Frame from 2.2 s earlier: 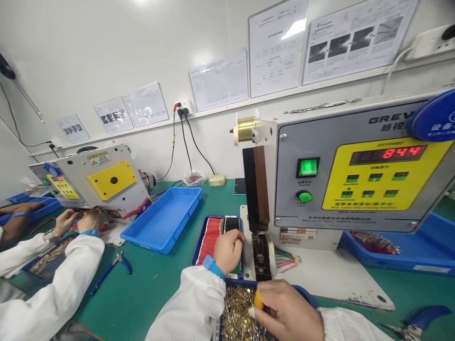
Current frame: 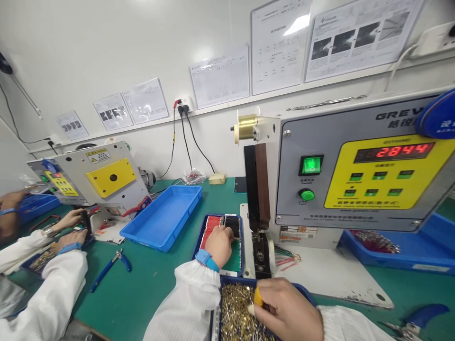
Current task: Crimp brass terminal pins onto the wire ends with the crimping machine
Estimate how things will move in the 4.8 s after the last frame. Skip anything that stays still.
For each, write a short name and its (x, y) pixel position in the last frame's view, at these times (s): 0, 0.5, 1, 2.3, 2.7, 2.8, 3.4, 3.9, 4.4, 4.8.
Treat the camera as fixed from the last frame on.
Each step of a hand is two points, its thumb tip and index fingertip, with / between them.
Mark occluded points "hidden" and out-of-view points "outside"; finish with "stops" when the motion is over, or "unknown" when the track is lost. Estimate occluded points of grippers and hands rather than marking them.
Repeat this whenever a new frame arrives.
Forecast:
bunch of short insulated wires: (236, 239) (235, 236) (235, 237) (247, 229) stops
left hand: (229, 236)/(232, 239) (229, 230)/(232, 232) (227, 229)/(231, 232) (243, 230)/(248, 230) stops
right hand: (251, 302)/(270, 310) (252, 303)/(270, 310) (253, 305)/(271, 311) (286, 247)/(285, 247) (277, 257)/(278, 254) (275, 250)/(276, 252) (266, 231)/(267, 242) (265, 230)/(264, 239) stops

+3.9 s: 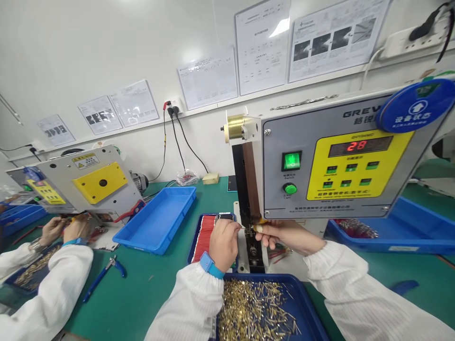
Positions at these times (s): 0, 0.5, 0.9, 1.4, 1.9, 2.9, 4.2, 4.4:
right hand: (256, 227)/(256, 236) (255, 226)/(257, 239) (254, 225)/(257, 239) (279, 218)/(277, 235) (263, 244)/(272, 256) (257, 228)/(259, 237) stops

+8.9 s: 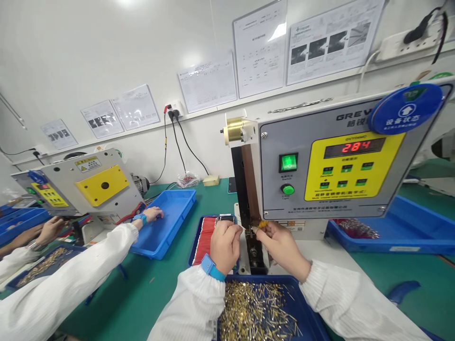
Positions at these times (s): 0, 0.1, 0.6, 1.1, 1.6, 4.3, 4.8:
right hand: (257, 226)/(260, 233) (256, 226)/(260, 233) (256, 227)/(260, 232) (257, 227)/(260, 232) (257, 225)/(262, 238) (334, 336)/outside (348, 328)/(352, 338)

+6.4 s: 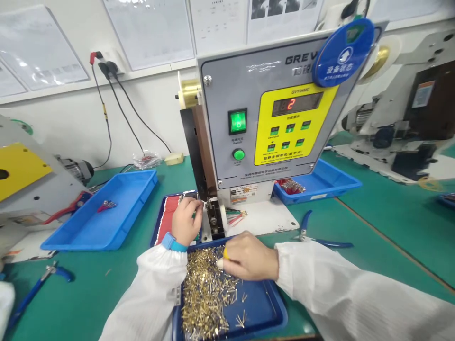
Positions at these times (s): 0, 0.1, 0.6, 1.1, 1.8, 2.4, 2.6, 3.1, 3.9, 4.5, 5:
left hand: (201, 206)/(203, 205) (201, 207)/(203, 206) (200, 208)/(204, 207) (200, 208)/(204, 207) (199, 207)/(202, 206) (167, 211)/(171, 214) (167, 210)/(170, 213) (187, 210)/(191, 213) (189, 215)/(192, 218) (188, 209)/(191, 209) (188, 211)/(191, 212)
right hand: (220, 259)/(238, 264) (216, 271)/(230, 271) (220, 269)/(228, 270) (223, 278)/(228, 281) (222, 279)/(229, 281) (224, 270)/(226, 275) (223, 264)/(222, 270) (224, 263)/(222, 272) (225, 259)/(220, 270) (221, 257)/(217, 260) (222, 252)/(220, 255)

